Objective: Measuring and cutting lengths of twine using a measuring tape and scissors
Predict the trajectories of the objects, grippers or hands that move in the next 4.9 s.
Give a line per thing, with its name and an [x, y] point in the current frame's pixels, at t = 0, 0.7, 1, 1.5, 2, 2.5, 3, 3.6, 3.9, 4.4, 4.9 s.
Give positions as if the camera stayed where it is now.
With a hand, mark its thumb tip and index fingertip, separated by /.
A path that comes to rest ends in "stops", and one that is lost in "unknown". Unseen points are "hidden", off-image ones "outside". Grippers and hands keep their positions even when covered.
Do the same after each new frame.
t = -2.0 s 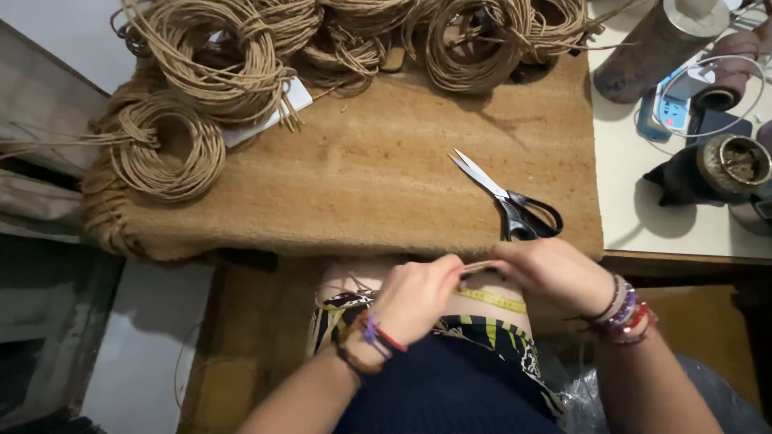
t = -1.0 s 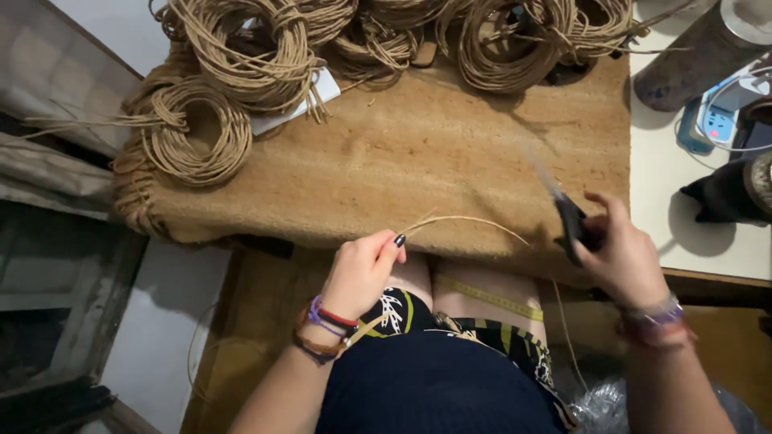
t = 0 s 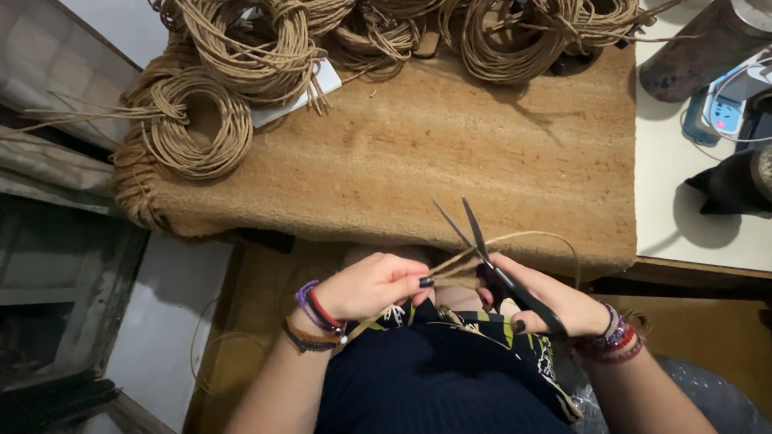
black-handled scissors: [490, 268] [493, 266] [517, 229] [542, 175] stops
yellow measuring tape: [458, 282] [458, 282] [458, 282] [458, 282] [453, 278] [477, 295] [451, 295] [434, 313] [429, 306] [418, 310] [416, 288]
long strand of tan twine: [458, 259] [466, 257] [471, 241] [464, 252] [485, 271] [487, 272] [536, 293] [425, 263] [507, 274] [409, 290] [417, 280]
left hand: [427, 279]/[420, 302] [459, 280]/[465, 304] [450, 260]/[476, 233] [437, 268]/[438, 290] [410, 282]/[431, 267] [472, 289]/[472, 284] [365, 264]/[365, 267] [418, 309]/[425, 306] [342, 297]/[341, 298] [397, 301]/[403, 284] [373, 273]/[386, 271]
right hand: [507, 332]/[472, 285] [522, 305]/[505, 310] [510, 272]/[511, 236] [485, 263]/[475, 263] [495, 304]/[501, 281] [492, 296]/[503, 290] [565, 321]/[572, 322] [451, 283]/[448, 277] [537, 299]/[530, 283] [433, 292]/[430, 303] [455, 294]/[445, 274]

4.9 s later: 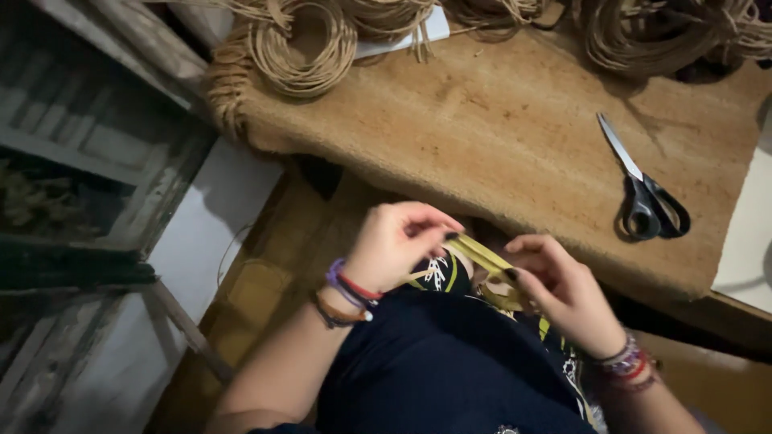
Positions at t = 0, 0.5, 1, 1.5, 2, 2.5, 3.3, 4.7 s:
yellow measuring tape: [482, 257] [453, 247] [505, 284] [482, 262] [539, 307] [541, 310] [528, 301] [519, 299]
long strand of tan twine: [485, 250] [453, 242] [506, 277] [514, 282] [539, 299] [542, 304] [530, 296] [522, 292]
left hand: [446, 230]/[461, 231] [337, 178]/[347, 174] [478, 269]/[480, 266] [374, 220]/[379, 215] [499, 280]/[498, 287] [455, 264]/[457, 267] [407, 233]/[408, 239] [377, 220]/[380, 222]
right hand: [516, 274]/[510, 253] [577, 310]/[574, 325] [537, 295]/[528, 302] [591, 322]/[584, 331] [592, 322]/[579, 323] [633, 348]/[622, 347] [663, 374]/[647, 371] [685, 395]/[660, 386]

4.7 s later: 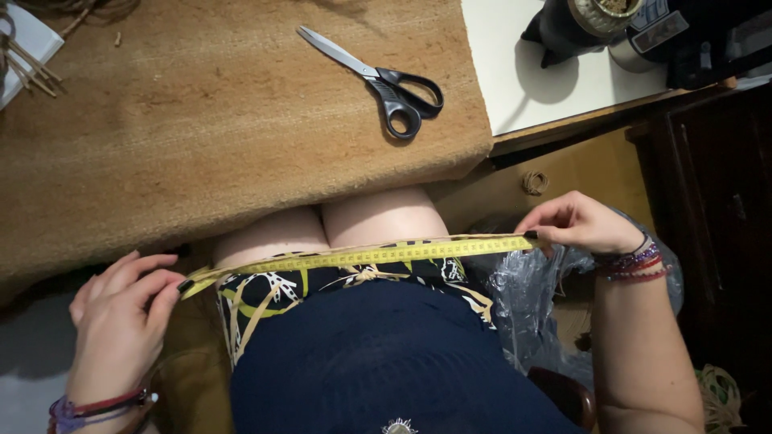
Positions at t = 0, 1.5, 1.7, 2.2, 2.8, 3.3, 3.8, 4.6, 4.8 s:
yellow measuring tape: [362, 257] outside stops
long strand of tan twine: [362, 248] [332, 232] [333, 226] [303, 220] [386, 241] [310, 222] [347, 245] [361, 244] [355, 233]
left hand: [174, 287]/[182, 285] [321, 224]/[330, 219] [324, 234]/[311, 190] [241, 205]/[248, 193] [320, 330]/[315, 218] [146, 281]/[151, 283] [303, 273]/[314, 271] [362, 264]/[345, 246] [329, 262]/[313, 268]
right hand: [533, 234]/[516, 237] [337, 222]/[326, 245] [342, 218]/[330, 241] [364, 233]/[354, 243] [417, 234]/[416, 236] [466, 203]/[456, 199] [390, 238]/[388, 232] [371, 246]/[368, 243] [393, 224]/[391, 216]

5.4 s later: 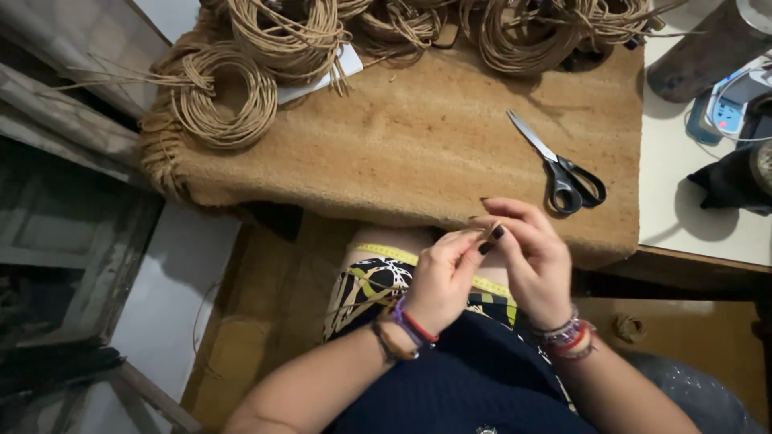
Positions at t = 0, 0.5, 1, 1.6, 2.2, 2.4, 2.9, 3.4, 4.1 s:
long strand of tan twine: [482, 236] [478, 232] [482, 238] [477, 233] [488, 242] [466, 226] [481, 242] [462, 258] [357, 232]
left hand: [479, 245]/[495, 234] [475, 221]/[490, 233] [464, 243]/[458, 183] [353, 218]/[343, 222] [413, 244]/[424, 242] [352, 223]/[343, 227] [411, 253]/[411, 254] [456, 264]/[453, 263] [306, 231]/[309, 205]
right hand: [498, 226]/[479, 219] [491, 246]/[480, 204] [520, 256]/[515, 273] [618, 274]/[613, 285] [569, 268]/[561, 257] [582, 265]/[588, 269] [549, 265]/[552, 266] [474, 257]/[461, 258] [400, 237]/[395, 230]

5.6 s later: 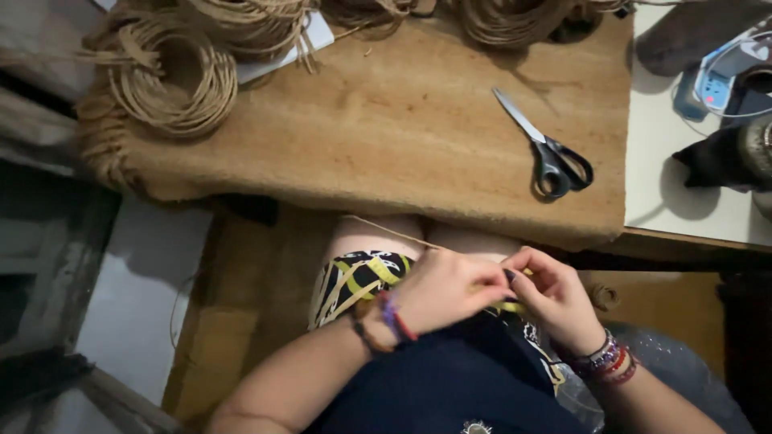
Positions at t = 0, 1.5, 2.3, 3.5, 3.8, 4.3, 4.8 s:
yellow measuring tape: [504, 306] [513, 271] [496, 273] [466, 271] [448, 233] [496, 290] [495, 263]
long strand of tan twine: [410, 239] [432, 235] [433, 234] [467, 264] [444, 233] [487, 280] [469, 266]
left hand: [510, 294]/[503, 292] [482, 263]/[492, 262] [480, 247]/[481, 278] [460, 268]/[463, 266] [357, 221]/[359, 228] [477, 282]/[483, 271] [387, 257]/[391, 261]
right hand: [509, 276]/[505, 278] [495, 251]/[488, 243] [487, 253]/[481, 247] [477, 270]/[475, 273] [544, 262]/[539, 262] [497, 286]/[497, 292] [555, 278]/[545, 280]

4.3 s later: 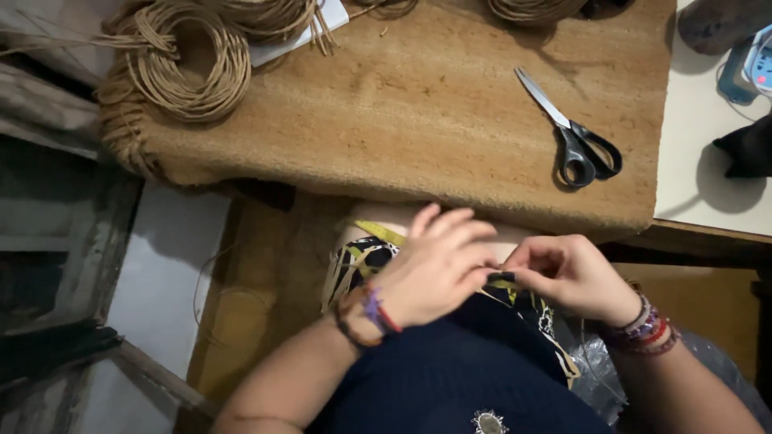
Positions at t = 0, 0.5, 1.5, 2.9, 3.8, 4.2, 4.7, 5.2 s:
black-handled scissors: [568, 128] [568, 128] [568, 128] [568, 128] [548, 192] [487, 229] [454, 247] [455, 247]
yellow measuring tape: [497, 281] [485, 263] [485, 274] [445, 262] stops
long strand of tan twine: [498, 269] [480, 254] [492, 276] [519, 265] [474, 161] [466, 176] [468, 212] [473, 211]
left hand: [487, 271]/[493, 259] [395, 243]/[399, 247] [452, 255]/[464, 238] [500, 264]/[501, 265] [433, 177]/[441, 184] [424, 200]/[431, 209] [424, 234]/[441, 232] [433, 239]/[443, 247]
right hand: [508, 275]/[508, 281] [571, 268]/[561, 270] [534, 284]/[522, 280] [538, 269]/[520, 261] [538, 232]/[533, 199] [509, 289]/[474, 244] [467, 308]/[442, 248] [468, 298]/[447, 261]

